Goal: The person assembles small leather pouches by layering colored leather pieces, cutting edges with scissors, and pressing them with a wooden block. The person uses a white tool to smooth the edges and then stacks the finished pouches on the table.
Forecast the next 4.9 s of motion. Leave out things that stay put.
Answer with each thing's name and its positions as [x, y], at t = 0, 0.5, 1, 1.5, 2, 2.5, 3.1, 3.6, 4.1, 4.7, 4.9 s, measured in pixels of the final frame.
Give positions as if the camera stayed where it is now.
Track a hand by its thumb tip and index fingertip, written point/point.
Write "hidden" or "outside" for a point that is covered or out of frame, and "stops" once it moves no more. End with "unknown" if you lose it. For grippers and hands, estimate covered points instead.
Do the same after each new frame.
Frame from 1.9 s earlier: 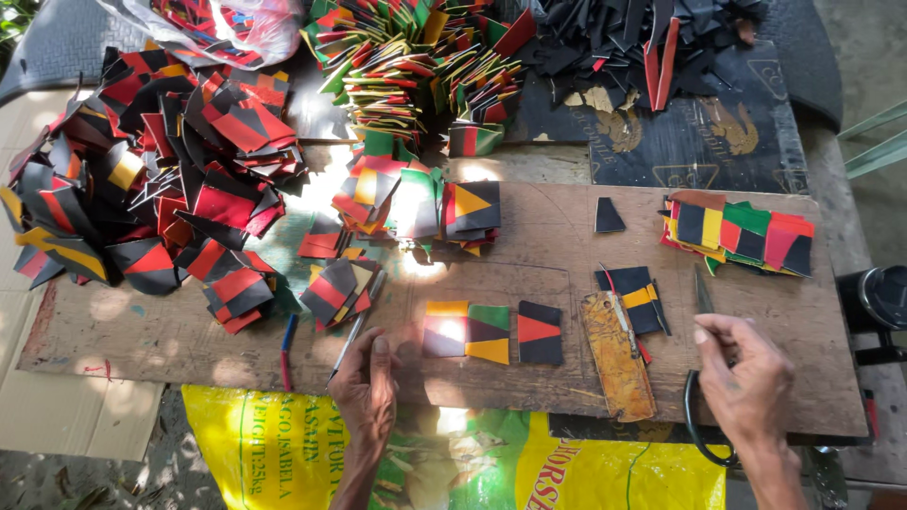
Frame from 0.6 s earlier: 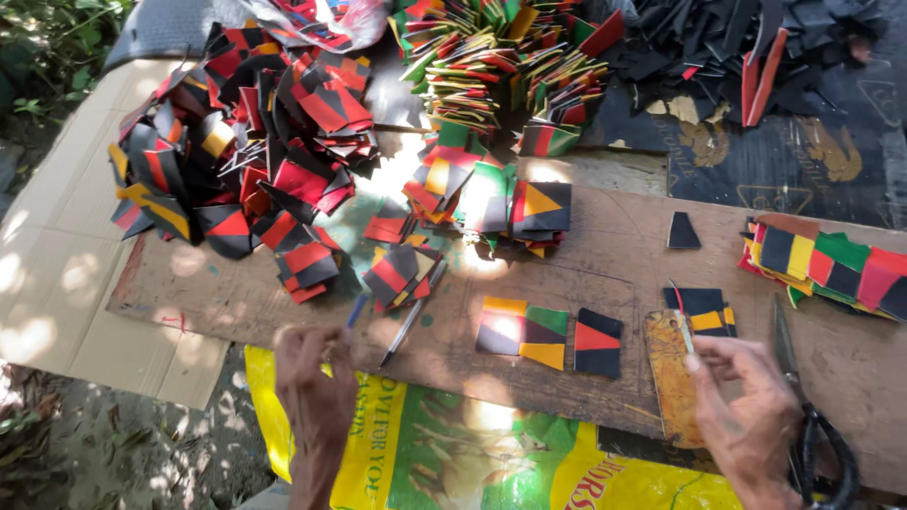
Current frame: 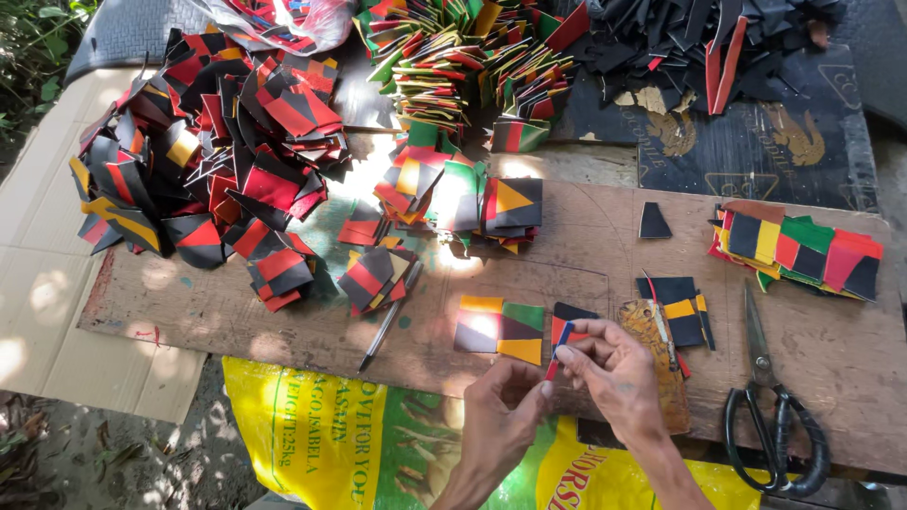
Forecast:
red and blue leather strip: [558, 351] [542, 342] [553, 345] [548, 339] [546, 337] [545, 293] stops
worn brown rectangular template: [658, 363] [658, 363] [658, 363] [658, 363] [658, 363] [658, 363] [658, 363] [658, 363] [711, 375] [494, 310] [504, 323]
yellow, red and dark striped leather patch: [479, 324] [479, 324] [479, 324] [479, 324] [479, 324] [479, 325] [480, 325] [483, 303] stops
left hand: [547, 383]/[543, 384] [533, 368]/[535, 353] [536, 317]/[547, 313] [556, 289]/[550, 300] [552, 289]/[548, 300] [509, 321]/[524, 300] [452, 341]/[457, 315] [423, 378]/[422, 360] [425, 372]/[423, 356] [436, 310]/[434, 285] [462, 317]/[461, 297]
right hand: [563, 353]/[571, 328] [569, 334]/[578, 308] [567, 350]/[565, 328] [560, 361]/[559, 344] [555, 368]/[558, 338] [573, 387]/[570, 334] [599, 365]/[608, 330] [666, 385]/[709, 360] [740, 416]/[757, 398] [638, 347]/[628, 331] [644, 351]/[639, 340]

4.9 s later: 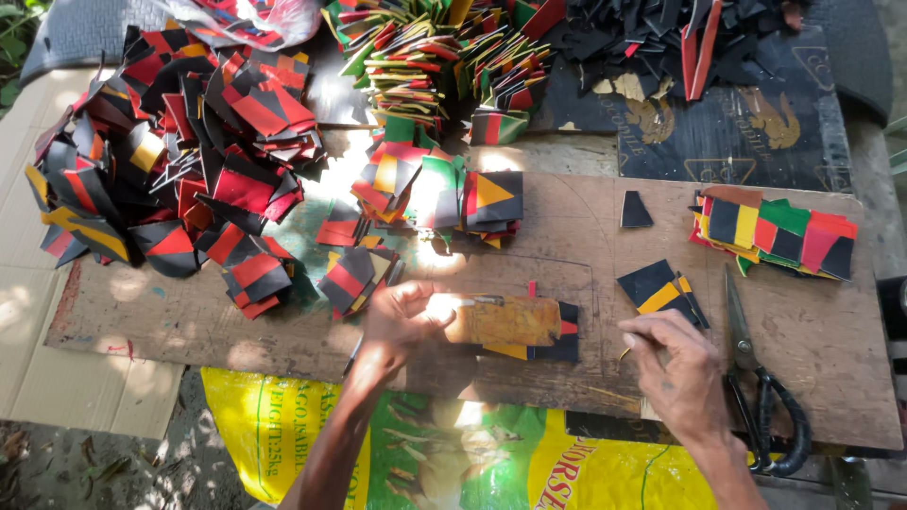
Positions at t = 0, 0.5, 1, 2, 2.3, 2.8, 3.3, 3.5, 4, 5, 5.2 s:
worn brown rectangular template: [495, 320] [491, 307] [496, 308] [516, 315] [513, 317] [505, 317] [505, 314] [501, 315] [498, 315] [514, 299] [524, 298]
black leather patch with yellow stripe: [659, 296] [655, 305] [646, 322] stops
left hand: [452, 313]/[451, 293] [442, 308]/[438, 288] [448, 309]/[443, 287] [474, 311]/[461, 289] [451, 297]/[436, 280] [447, 329]/[457, 301] [445, 327]/[457, 302] [444, 326]/[455, 301] [433, 324]/[434, 292] [488, 347]/[528, 317] [499, 344]/[537, 317]
right hand: [634, 341]/[630, 331] [674, 325]/[686, 301] [659, 309]/[656, 298] [580, 342]/[573, 316] [578, 345]/[559, 317] [566, 347]/[559, 318] [582, 357]/[533, 320] [545, 352]/[526, 322] [530, 348]/[505, 316] [563, 329]/[544, 309] [588, 354]/[605, 303]

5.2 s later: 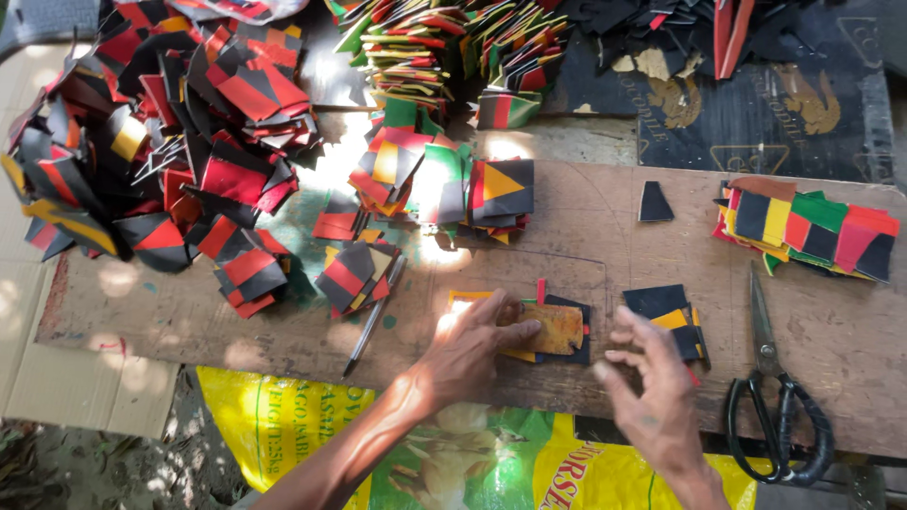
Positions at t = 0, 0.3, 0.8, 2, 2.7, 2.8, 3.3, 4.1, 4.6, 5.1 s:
black leather patch with red wedge: [578, 331] [588, 326] [581, 320] [575, 322] [570, 313] stops
left hand: [500, 351]/[542, 323] [497, 359]/[544, 326] [487, 364]/[543, 332] [490, 360]/[543, 332] [493, 346]/[526, 297] [492, 324]/[510, 284] [438, 356]/[437, 303] [450, 347]/[443, 309] [444, 352]/[449, 310] [381, 338]/[381, 318]
right hand: [597, 364]/[616, 310] [571, 367]/[598, 300] [570, 366]/[590, 295] [574, 364]/[578, 322] [564, 358]/[538, 321] [563, 362]/[521, 318] [544, 367]/[500, 321] [516, 359]/[503, 325] [525, 369]/[494, 323] [507, 371]/[494, 325]

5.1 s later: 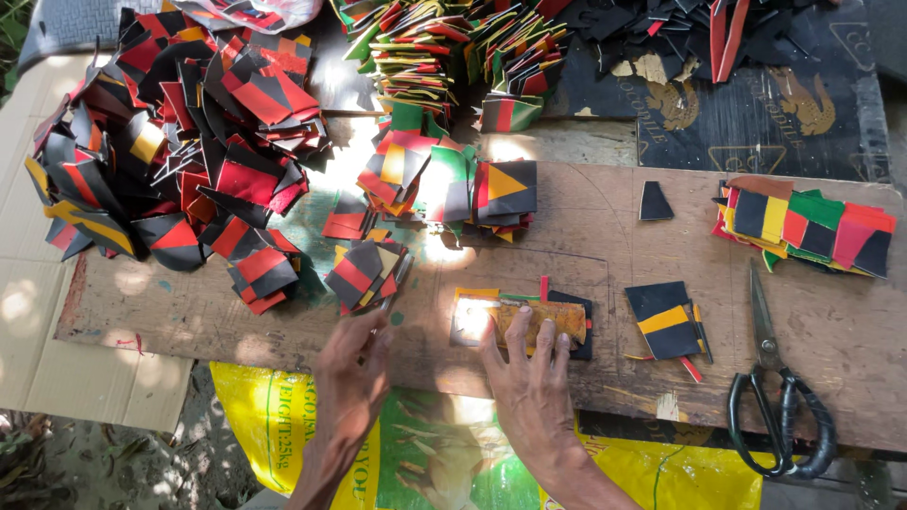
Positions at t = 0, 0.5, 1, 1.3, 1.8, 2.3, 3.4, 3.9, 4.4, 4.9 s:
left hand: [386, 333]/[386, 313] [508, 340]/[536, 312] [498, 347]/[544, 315] [502, 340]/[541, 308] [508, 331]/[524, 286] [457, 329]/[466, 290] [449, 331]/[448, 267] [445, 328]/[450, 275] [453, 320]/[463, 279] [496, 347]/[537, 319]
right hand: [509, 367]/[495, 321] [551, 364]/[540, 335] [582, 357]/[570, 316] [583, 370]/[556, 326] [573, 360]/[568, 322] [578, 351]/[563, 323] [569, 352]/[561, 324] [569, 352]/[556, 323] [572, 353]/[558, 324] [585, 359]/[612, 303]

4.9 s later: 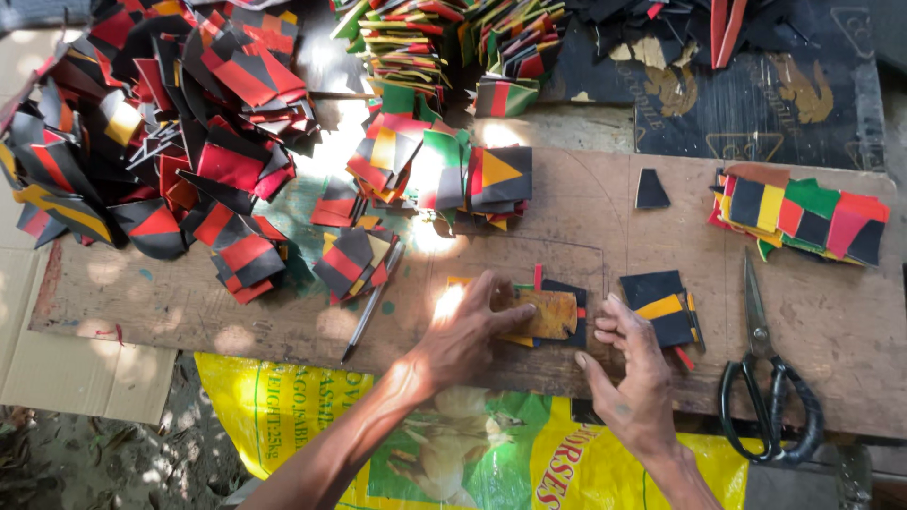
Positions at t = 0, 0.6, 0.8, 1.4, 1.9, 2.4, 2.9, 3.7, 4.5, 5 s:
red and blue leather strip: [539, 276] [539, 277] [543, 287] [647, 303] stops
black leather patch with red wedge: [574, 315] [574, 315] [574, 315] [575, 315] [568, 306] [567, 308] [567, 308] [567, 309] [553, 287] [553, 287]
left hand: [490, 341]/[533, 312] [490, 349]/[524, 317] [490, 347]/[517, 322] [492, 345]/[522, 314] [486, 345]/[530, 312] [500, 332]/[526, 293] [490, 342]/[527, 311] [484, 344]/[530, 313] [502, 332]/[496, 266] [429, 328]/[425, 289]
right hand: [581, 353]/[609, 297] [539, 281]/[544, 271] [550, 275]/[553, 271] [579, 358]/[586, 283] [584, 353]/[604, 277] [568, 353]/[580, 282] [563, 353]/[577, 281] [570, 345]/[583, 282] [556, 341]/[540, 298] [534, 342]/[508, 297]

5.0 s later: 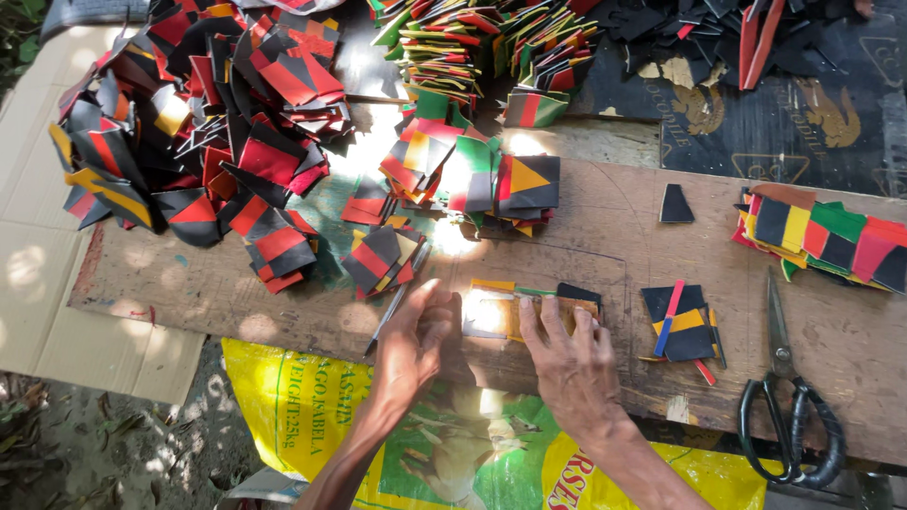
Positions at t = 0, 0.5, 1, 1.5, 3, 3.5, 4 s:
left hand: [447, 327]/[444, 289] [469, 331]/[456, 274] [477, 327]/[475, 277] [449, 309]/[456, 277] [496, 337]/[554, 318] [493, 305]/[537, 265] [468, 288]/[484, 270]
right hand: [551, 346]/[527, 300] [536, 340]/[536, 294] [542, 338]/[540, 300] [540, 340]/[536, 305] [615, 329]/[602, 287] [572, 336]/[561, 302] [555, 335]/[531, 307]

